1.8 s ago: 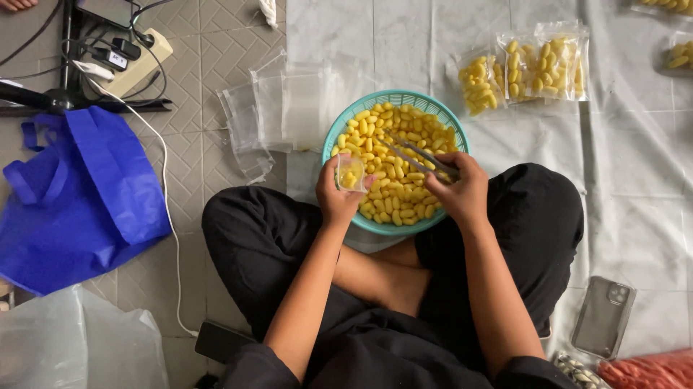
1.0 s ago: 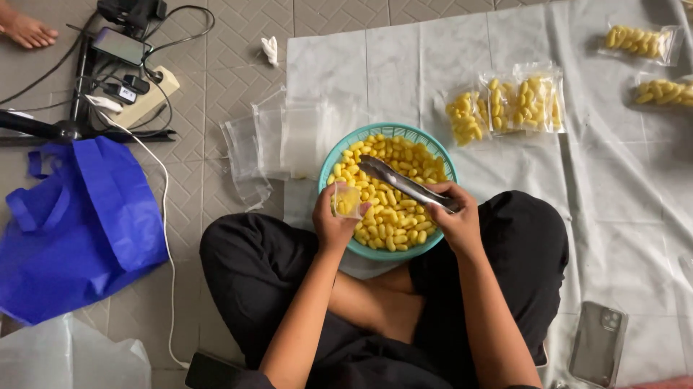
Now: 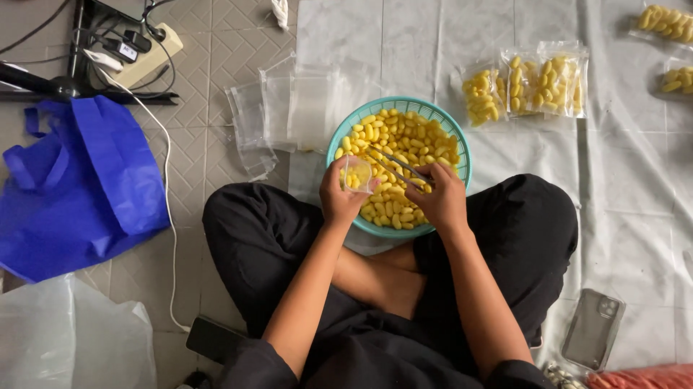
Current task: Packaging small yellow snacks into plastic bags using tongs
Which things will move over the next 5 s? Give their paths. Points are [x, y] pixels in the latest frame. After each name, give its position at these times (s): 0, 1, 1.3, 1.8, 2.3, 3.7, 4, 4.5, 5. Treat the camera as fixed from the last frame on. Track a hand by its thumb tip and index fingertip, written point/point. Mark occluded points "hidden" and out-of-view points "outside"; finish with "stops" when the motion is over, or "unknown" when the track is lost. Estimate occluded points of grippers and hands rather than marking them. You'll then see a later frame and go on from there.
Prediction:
metal tongs: [403, 169] [433, 180] [426, 179] [424, 171] [441, 156] [414, 178] [448, 151] [429, 138] [445, 146]
right hand: [405, 184]/[418, 170] [440, 198]/[452, 182] [430, 197]/[441, 181] [441, 191]/[449, 173] [451, 180]/[461, 164] [438, 191]/[437, 169] [449, 166]/[463, 152] [429, 158]/[443, 146] [460, 163]/[467, 151]

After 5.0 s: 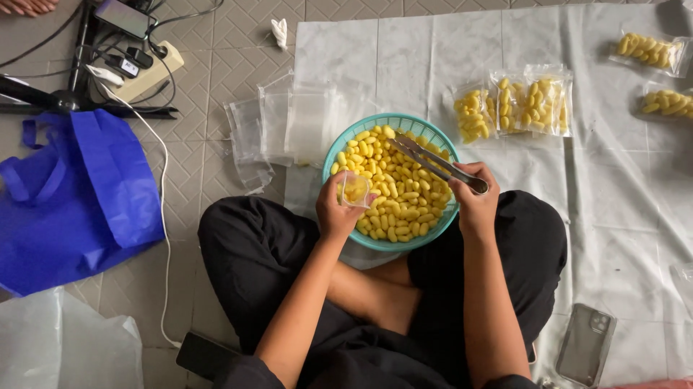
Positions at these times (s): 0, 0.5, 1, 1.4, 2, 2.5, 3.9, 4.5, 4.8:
metal tongs: [437, 163] [422, 188] [430, 161] [428, 160] [414, 195] [431, 166] [427, 167] [438, 192] [432, 193]
right hand: [452, 179]/[459, 168] [443, 202]/[444, 180] [431, 181]/[448, 167] [431, 180]/[443, 169] [434, 206]/[436, 187] [442, 183]/[450, 173] [433, 181]/[440, 170] [456, 203]/[461, 185] [448, 202]/[455, 184]

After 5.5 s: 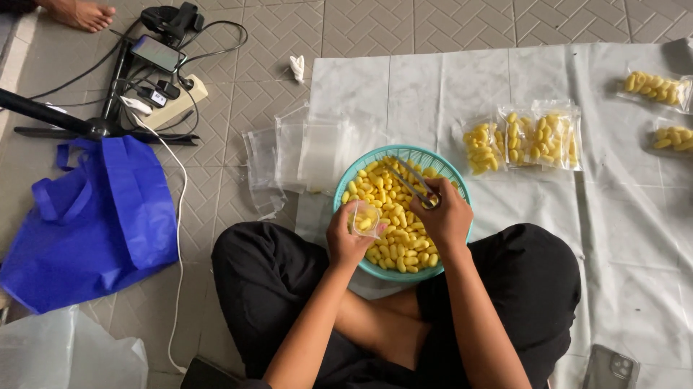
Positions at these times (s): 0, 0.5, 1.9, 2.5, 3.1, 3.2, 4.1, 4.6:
metal tongs: [412, 182] [422, 183] [427, 225] [435, 223] [463, 194] [458, 192] [437, 213] [433, 212]
right hand: [415, 198]/[428, 184] [423, 198]/[435, 185] [443, 239]/[449, 217] [451, 238]/[455, 214] [466, 210]/[481, 198] [458, 211]/[472, 195] [452, 224]/[457, 213] [450, 226]/[458, 210]

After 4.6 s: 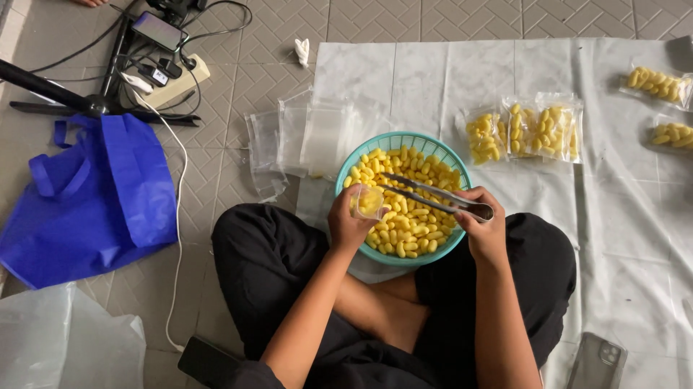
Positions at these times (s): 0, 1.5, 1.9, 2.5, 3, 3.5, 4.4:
metal tongs: [436, 197] [424, 205] [438, 202] [445, 198] [443, 209] [440, 208] [439, 201]
right hand: [453, 211]/[461, 196] [438, 218]/[446, 201] [441, 214]/[455, 202] [464, 210]/[465, 201] [461, 221]/[468, 203] [439, 220]/[455, 207] [444, 214]/[455, 204]

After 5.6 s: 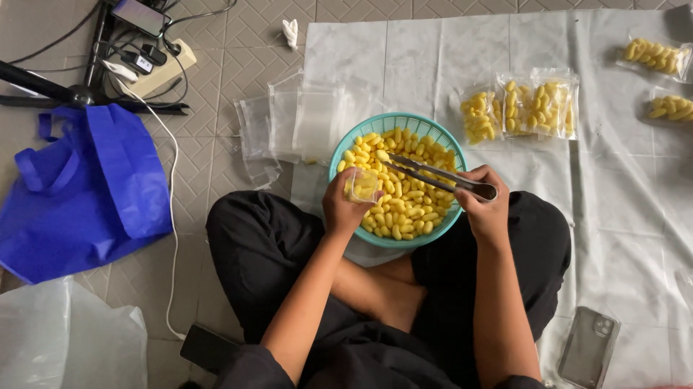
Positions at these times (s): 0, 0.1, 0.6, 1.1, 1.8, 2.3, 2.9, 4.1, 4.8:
small clear plastic bag of yellow snacks: [364, 187] [364, 186] [365, 185] [353, 168] [402, 219] [404, 221] [405, 222] [397, 222] [378, 199]
left hand: [381, 195]/[356, 169] [382, 195]/[356, 169] [383, 193]/[358, 169] [369, 185]/[341, 145] [414, 201]/[409, 198] [406, 195]/[404, 192] [403, 194]/[401, 193] [395, 186]/[388, 191] [353, 164]/[355, 171]
right hand: [453, 188]/[462, 173] [455, 194]/[461, 180] [441, 191]/[453, 179] [438, 202]/[451, 189] [424, 189]/[421, 185] [418, 188]/[418, 190] [410, 195]/[409, 190] [416, 184]/[417, 195] [391, 211]/[394, 220]

